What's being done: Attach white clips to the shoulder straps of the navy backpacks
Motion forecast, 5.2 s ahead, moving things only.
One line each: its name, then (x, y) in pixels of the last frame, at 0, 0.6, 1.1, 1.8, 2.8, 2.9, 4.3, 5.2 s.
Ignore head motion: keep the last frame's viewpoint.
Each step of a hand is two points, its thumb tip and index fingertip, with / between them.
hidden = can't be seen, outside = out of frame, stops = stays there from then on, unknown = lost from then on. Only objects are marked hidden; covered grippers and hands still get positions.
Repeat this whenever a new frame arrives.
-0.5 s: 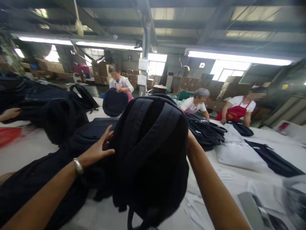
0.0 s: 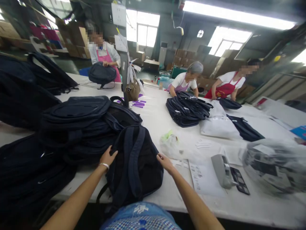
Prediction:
navy backpack: (134, 165) (139, 165) (147, 164) (152, 165) (148, 164) (147, 164) (142, 162) (136, 167)
left hand: (118, 151)/(115, 148) (139, 166)/(139, 166) (140, 158)/(143, 158) (160, 160)/(159, 160) (158, 164)/(155, 167) (157, 165)/(155, 168) (157, 169)/(151, 164) (157, 170)/(157, 171)

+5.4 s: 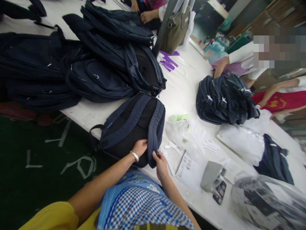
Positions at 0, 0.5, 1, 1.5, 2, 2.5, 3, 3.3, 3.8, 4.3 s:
white plastic clip: (170, 161) (170, 161) (170, 161) (170, 161) (167, 158) (167, 161) (170, 161) (171, 159) (166, 169) (167, 163)
left hand: (152, 142)/(154, 144) (154, 147)/(153, 144) (153, 146)/(151, 145) (151, 151)/(149, 148) (145, 154)/(144, 152) stops
right hand: (154, 152)/(153, 149) (154, 155)/(155, 148) (149, 153)/(148, 149) (145, 158)/(152, 148) (168, 162)/(170, 159) (171, 161)/(170, 163) (176, 164)/(176, 156) (181, 160)/(175, 158) (171, 167)/(164, 167) (171, 164)/(171, 154)

